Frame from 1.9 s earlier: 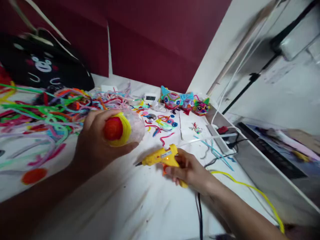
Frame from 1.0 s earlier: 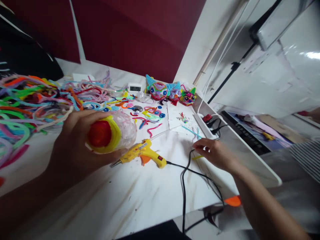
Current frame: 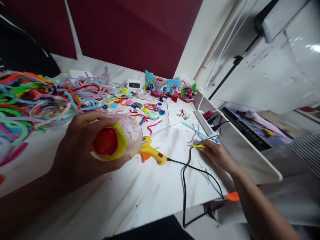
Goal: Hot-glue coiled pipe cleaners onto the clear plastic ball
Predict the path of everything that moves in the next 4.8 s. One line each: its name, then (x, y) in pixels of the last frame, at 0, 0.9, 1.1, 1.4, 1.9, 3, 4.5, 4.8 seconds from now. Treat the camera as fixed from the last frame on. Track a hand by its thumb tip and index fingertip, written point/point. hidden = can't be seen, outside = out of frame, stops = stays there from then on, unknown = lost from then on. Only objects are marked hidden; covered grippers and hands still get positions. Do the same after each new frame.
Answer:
clear plastic ball with red and yellow coils: (118, 139) (121, 147) (121, 149) (121, 148) (121, 148) (120, 149) (120, 146) (118, 145)
yellow pipe cleaner: (201, 147) (147, 140) (140, 139) (132, 143) (128, 143) (128, 145) (129, 147) (126, 146)
left hand: (127, 148)/(120, 121) (128, 157)/(125, 133) (129, 158)/(126, 134) (129, 157)/(127, 134) (127, 155)/(126, 133) (129, 155)/(127, 138) (127, 156)/(122, 135) (123, 152)/(120, 133)
right hand: (198, 148)/(199, 149) (157, 138)/(155, 148) (152, 141)/(146, 146) (146, 149)/(137, 152) (140, 150)/(130, 148) (135, 153)/(130, 149) (139, 157)/(131, 149) (136, 157)/(130, 148)

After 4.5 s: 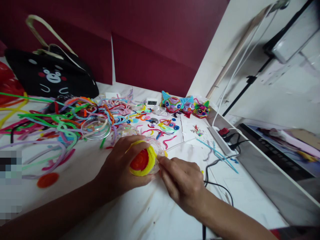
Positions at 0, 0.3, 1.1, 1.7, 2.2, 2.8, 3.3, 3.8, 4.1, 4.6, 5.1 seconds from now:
clear plastic ball with red and yellow coils: (145, 157) (144, 156) (141, 150) (137, 143) (138, 144) (138, 145) (136, 143) (137, 143) (139, 144) stops
yellow pipe cleaner: (155, 159) (153, 157) (149, 153) (143, 145) (146, 145) (146, 146) (144, 144) (144, 144) (149, 146) (152, 147) (158, 155)
left hand: (149, 167)/(149, 148) (146, 163)/(148, 146) (144, 156)/(143, 139) (140, 151)/(136, 132) (142, 155)/(138, 131) (142, 154)/(138, 132) (139, 149)/(133, 130) (143, 154)/(135, 131) (143, 155)/(136, 130) (144, 155)/(137, 132) (146, 152)/(138, 134)
right hand: (163, 169)/(156, 161) (161, 169)/(155, 160) (154, 164)/(149, 154) (150, 154)/(143, 147) (155, 155)/(146, 146) (153, 156)/(147, 147) (149, 158)/(144, 147) (153, 155)/(145, 142) (154, 157)/(147, 137) (156, 162)/(150, 144) (159, 163)/(153, 147)

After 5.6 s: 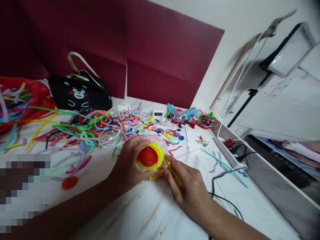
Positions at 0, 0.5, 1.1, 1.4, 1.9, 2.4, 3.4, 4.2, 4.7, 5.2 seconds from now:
clear plastic ball with red and yellow coils: (151, 155) (151, 155) (152, 153) (153, 153) (153, 154) (154, 158) (161, 169) stops
yellow hot glue gun: (163, 171) (163, 171) (163, 171) (163, 171) (174, 167) (195, 137) (198, 148) (198, 159) (193, 161) (188, 161)
yellow pipe cleaner: (172, 171) (173, 173) (184, 170) (187, 174) (188, 176) (191, 178) (190, 191) (189, 190) (188, 188) (188, 187)
left hand: (155, 162)/(150, 144) (156, 162)/(151, 142) (157, 162)/(152, 142) (158, 163)/(152, 143) (154, 164)/(152, 143) (155, 168)/(151, 147) (154, 180)/(162, 155) (155, 179)/(162, 157) (154, 180)/(162, 157) (152, 180)/(161, 157)
right hand: (167, 172)/(163, 157) (168, 173)/(163, 158) (189, 164)/(181, 158) (182, 181)/(179, 177) (180, 178)/(180, 176) (200, 150)/(204, 149) (201, 162)/(203, 159) (204, 177)/(205, 173) (204, 181)/(202, 171) (199, 183)/(199, 172)

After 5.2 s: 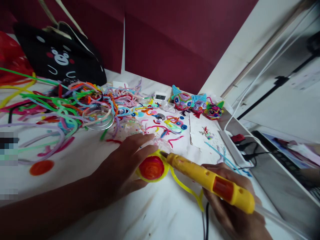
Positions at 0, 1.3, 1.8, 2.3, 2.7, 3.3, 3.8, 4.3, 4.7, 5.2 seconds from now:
yellow hot glue gun: (214, 182) (217, 188) (216, 188) (215, 189) (213, 189) (233, 156) (200, 154) (197, 160) stops
yellow pipe cleaner: (188, 189) (188, 185) (188, 185) (188, 187) (188, 188) (190, 185) (189, 185) (183, 183) (170, 165) (166, 164)
left hand: (144, 173)/(157, 149) (145, 170)/(155, 146) (145, 170)/(155, 148) (145, 171)/(156, 151) (146, 171)/(157, 151) (145, 169)/(154, 148) (147, 169)/(156, 151) (148, 170)/(157, 155) stops
right hand: (204, 187)/(206, 176) (206, 188)/(203, 180) (206, 188)/(205, 181) (204, 190)/(203, 181) (205, 191)/(211, 178) (212, 171)/(219, 161) (197, 159)/(203, 160) (186, 174)/(183, 168) (172, 171)/(169, 162) (173, 172)/(163, 167)

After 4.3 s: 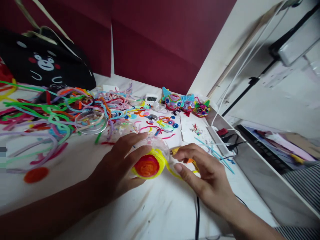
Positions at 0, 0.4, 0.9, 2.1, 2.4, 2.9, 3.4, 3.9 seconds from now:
clear plastic ball with red and yellow coils: (151, 159) (150, 159) (149, 160) (147, 175) (147, 176) stops
yellow pipe cleaner: (175, 173) (163, 158) (159, 157) (194, 175) (194, 175) (193, 177) (192, 176) (193, 174)
left hand: (145, 166)/(151, 151) (144, 168)/(151, 152) (144, 169)/(152, 152) (146, 190)/(148, 164) (146, 192)/(149, 161) (145, 195)/(148, 161) (140, 180)/(148, 165) (141, 189)/(147, 160)
right hand: (177, 164)/(174, 160) (164, 163)/(161, 155) (165, 164)/(156, 159) (157, 161)/(151, 167) (157, 162)/(151, 166) (157, 166)/(149, 167) (151, 168)/(145, 166) (151, 168)/(145, 163)

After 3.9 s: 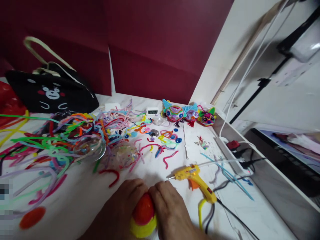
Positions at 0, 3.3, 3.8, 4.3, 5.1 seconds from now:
clear plastic ball with red and yellow coils: (144, 216) (146, 210) (146, 210) (146, 210) (143, 207)
yellow pipe cleaner: (201, 209) (188, 212) (188, 212) (188, 212) (175, 207)
left hand: (142, 226)/(146, 192) (154, 155)/(156, 150) (151, 158)/(153, 153) (146, 197)/(153, 168) outside/(145, 181)

